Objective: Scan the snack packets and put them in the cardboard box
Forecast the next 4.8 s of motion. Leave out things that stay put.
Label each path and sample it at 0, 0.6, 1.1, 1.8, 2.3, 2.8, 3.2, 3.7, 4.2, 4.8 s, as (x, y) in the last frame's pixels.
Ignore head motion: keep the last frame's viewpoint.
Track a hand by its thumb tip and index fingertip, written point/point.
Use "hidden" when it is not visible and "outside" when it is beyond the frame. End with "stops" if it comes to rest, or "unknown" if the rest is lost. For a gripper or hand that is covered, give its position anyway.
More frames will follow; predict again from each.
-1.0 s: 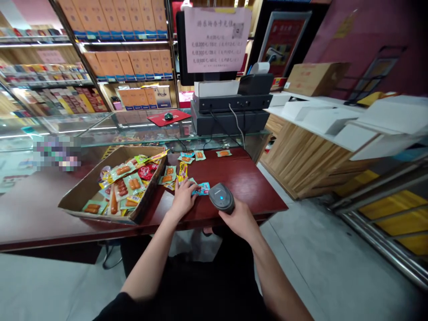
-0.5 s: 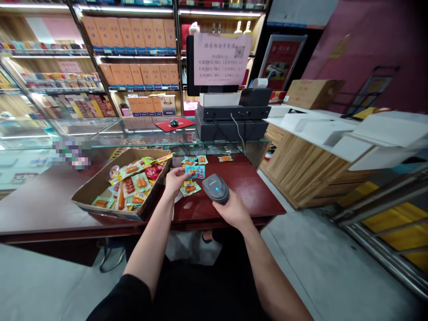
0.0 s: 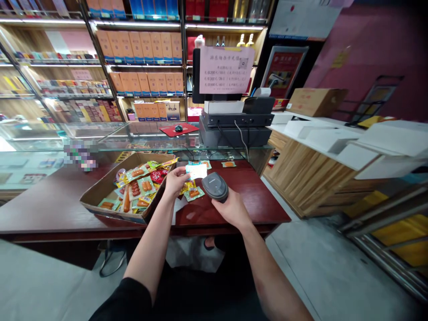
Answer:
gray barcode scanner: (215, 187) (188, 186) (230, 178) (260, 183) (237, 183) (202, 185) (197, 191) (199, 190) (188, 187) (223, 182)
green snack packet: (229, 164) (229, 164) (229, 164) (231, 166) (211, 173) (186, 170) (183, 177) (184, 177) (152, 184) (108, 194)
left hand: (195, 174)/(189, 170) (143, 157)/(138, 155) (207, 160)/(203, 157) (232, 168)/(232, 167) (211, 176)/(216, 173) (187, 172)/(187, 168) (182, 175)/(176, 173) (182, 174)/(176, 174) (139, 168)/(132, 166) (200, 165)/(195, 162)
right hand: (214, 198)/(212, 188) (187, 197)/(186, 188) (228, 186)/(229, 179) (259, 190)/(259, 184) (237, 192)/(236, 184) (201, 196)/(200, 187) (196, 200)/(195, 191) (199, 200)/(197, 191) (187, 198)/(186, 188) (222, 191)/(222, 184)

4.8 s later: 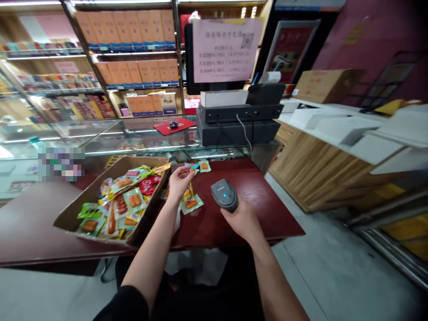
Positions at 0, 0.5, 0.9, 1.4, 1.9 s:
gray barcode scanner: (224, 194) (240, 187) (230, 195) (211, 205) (182, 209)
green snack packet: (205, 166) (206, 167) (206, 178) (192, 185) (175, 189)
left hand: (196, 172)/(191, 168) (210, 171)/(207, 165) (206, 182)/(204, 182) (187, 185)/(184, 184) (168, 195)/(164, 191)
right hand: (223, 206)/(223, 196) (239, 197)/(239, 189) (230, 206)/(229, 194) (211, 219)/(209, 205) (182, 225)/(180, 213)

